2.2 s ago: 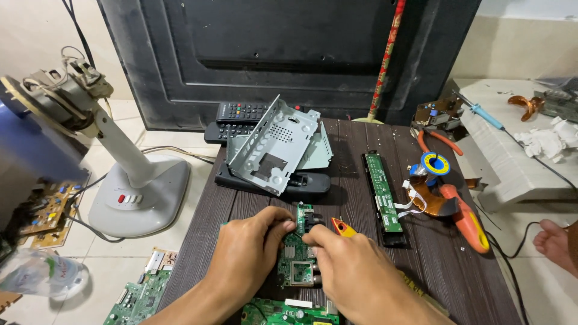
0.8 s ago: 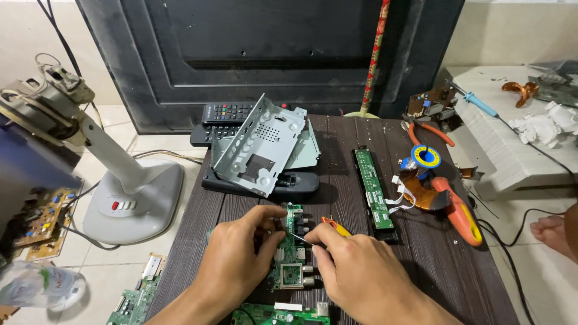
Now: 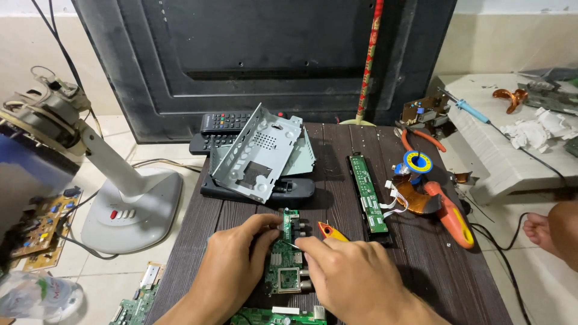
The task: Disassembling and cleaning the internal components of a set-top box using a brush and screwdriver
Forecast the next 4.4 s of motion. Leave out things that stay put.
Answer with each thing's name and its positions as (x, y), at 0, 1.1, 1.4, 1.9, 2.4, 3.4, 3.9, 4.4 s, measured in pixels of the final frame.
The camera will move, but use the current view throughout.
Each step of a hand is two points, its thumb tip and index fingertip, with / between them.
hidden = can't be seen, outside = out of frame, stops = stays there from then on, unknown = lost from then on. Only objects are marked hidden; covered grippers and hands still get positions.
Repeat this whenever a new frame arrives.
thin screwdriver: (300, 248) (291, 247) (291, 248) (293, 247) (294, 248) (320, 259) (336, 253) (336, 256)
left hand: (271, 236)/(276, 223) (264, 237)/(272, 222) (263, 237)/(272, 222) (265, 240)/(271, 224) (273, 243)/(280, 223) (280, 255)/(287, 250) (290, 265)/(290, 255) (285, 265)/(295, 258)
right hand: (315, 256)/(305, 242) (312, 271)/(305, 254) (308, 267)/(302, 251) (311, 268)/(304, 251) (307, 264)/(304, 256) (319, 262)/(317, 257) (333, 258)/(330, 257) (332, 260)/(328, 260)

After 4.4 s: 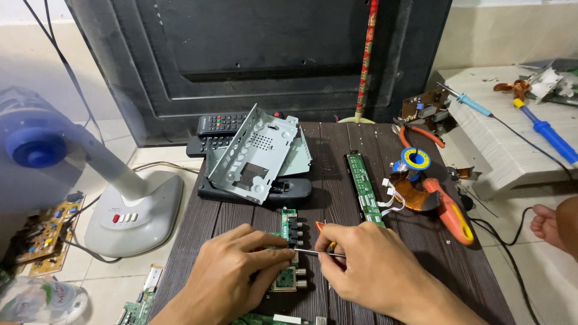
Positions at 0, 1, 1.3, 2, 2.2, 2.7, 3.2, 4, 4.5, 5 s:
small green circuit board with ports: (288, 253) (285, 252) (287, 240) (328, 170) (329, 173) (334, 175) (325, 175) (322, 172) (318, 168) (314, 170)
thin screwdriver: (331, 255) (335, 303) (340, 276) (340, 276) (340, 276) (340, 276) hidden hidden hidden hidden
left hand: (282, 264)/(292, 257) (295, 262)/(261, 236) (299, 265)/(273, 223) (334, 185)/(338, 160) (334, 187)/(338, 162) (338, 195)/(343, 162) (332, 196)/(332, 166) (326, 196)/(324, 168) (319, 188)/(310, 153) (313, 188)/(311, 164)
right hand: (329, 259)/(325, 258) (325, 274)/(328, 262) unknown

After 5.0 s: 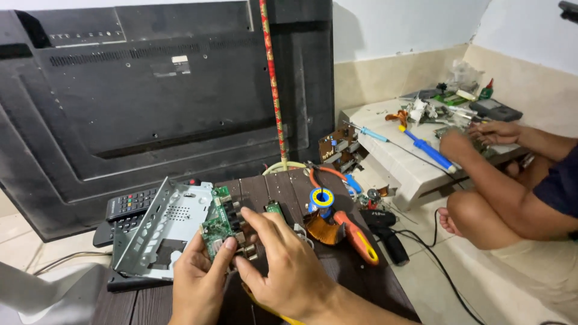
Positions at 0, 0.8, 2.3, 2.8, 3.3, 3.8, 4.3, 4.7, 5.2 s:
small green circuit board with ports: (224, 230) (237, 225) (248, 218) (250, 219) (249, 217) (247, 218) (253, 214) (275, 196) (266, 210)
perforated metal chassis tray: (167, 228) (167, 228) (167, 228) (167, 228) (167, 228) (167, 228) (167, 228) (167, 228) (176, 220)
left hand: (231, 246)/(228, 222) (231, 264)/(230, 214) (227, 263)/(214, 214) (229, 267)/(223, 220) (230, 265)/(226, 230) (226, 266)/(216, 239) (240, 261)/(229, 235) (251, 265)/(229, 235) (201, 235)/(202, 211)
right hand: (240, 258)/(244, 211) (239, 260)/(253, 204) (242, 254)/(260, 196) (244, 256)/(260, 197) (242, 256)/(260, 194) (240, 257)/(257, 195) (243, 254)/(259, 196) (262, 229)/(276, 185) (256, 239)/(275, 187)

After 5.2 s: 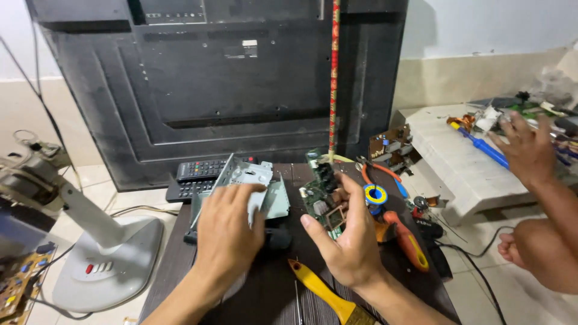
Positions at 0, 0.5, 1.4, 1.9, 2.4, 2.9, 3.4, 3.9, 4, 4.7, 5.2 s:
small green circuit board with ports: (324, 197) (314, 203) (304, 212) (277, 226) (282, 224) (286, 221) (289, 287) (288, 289) (288, 285) (282, 221) (286, 219)
perforated metal chassis tray: (233, 194) (243, 208) (260, 220) (253, 252) (260, 234) (272, 236) (268, 221) (264, 224) (262, 222) (283, 237) (287, 237)
left hand: (256, 211)/(260, 188) (223, 203)/(216, 174) (242, 192)/(244, 200) (246, 191)/(251, 170) (247, 174)/(269, 185) (286, 212)/(288, 182) (262, 208)/(265, 179) (258, 205)/(260, 179) (260, 188)/(261, 179) (253, 185)/(283, 181) (256, 187)/(287, 178)
right hand: (309, 223)/(333, 176) (300, 230)/(325, 181) (297, 240)/(319, 198) (295, 248)/(304, 201) (306, 235)/(308, 195) (315, 225)/(337, 188) (299, 231)/(304, 212) (292, 274)/(305, 276) (290, 271)/(298, 271) (310, 220)/(307, 222) (307, 217)/(305, 219)

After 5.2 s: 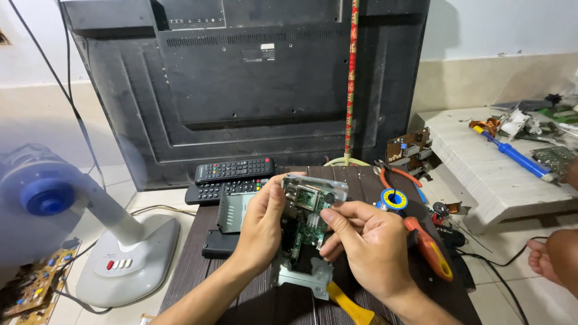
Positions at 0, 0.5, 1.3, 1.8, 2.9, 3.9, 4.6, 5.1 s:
small green circuit board with ports: (307, 219) (306, 221) (305, 222) (302, 223) (236, 178) (250, 191) (289, 215) (310, 234)
perforated metal chassis tray: (308, 237) (308, 236) (312, 237) (310, 238) (254, 182) (269, 197) (304, 211) (325, 228)
left hand: (278, 187)/(307, 179) (274, 184)/(303, 177) (313, 218)/(310, 175) (310, 217)/(307, 180) (243, 167)/(226, 141) (262, 186)/(244, 151) (297, 216)/(287, 179) (321, 237)/(306, 201)
right hand: (327, 218)/(324, 220) (323, 221)/(322, 224) (324, 224)/(328, 210) (325, 223)/(325, 222) (322, 274)/(322, 273) (315, 260)/(315, 257) (339, 233)/(342, 219) (335, 230)/(334, 219)

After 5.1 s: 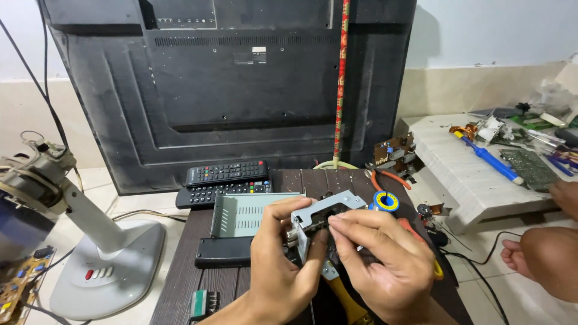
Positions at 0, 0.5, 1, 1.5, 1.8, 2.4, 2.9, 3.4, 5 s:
small green circuit board with ports: (312, 237) (316, 243) (313, 245) (299, 227) (294, 223) (293, 230) stops
perforated metal chassis tray: (325, 230) (329, 232) (326, 232) (307, 231) (299, 236) (302, 247) stops
left hand: (321, 239)/(306, 204) (327, 246)/(310, 210) (327, 246)/(310, 214) (309, 230)/(292, 197) (294, 201)/(281, 180) (294, 211)/(293, 195) stops
right hand: (335, 233)/(335, 221) (342, 235)/(383, 233) (345, 233)/(367, 220) (318, 214)/(320, 200) (302, 188)/(304, 173) (301, 193)/(307, 182) (304, 198)/(305, 189) (305, 198)/(307, 185) outside

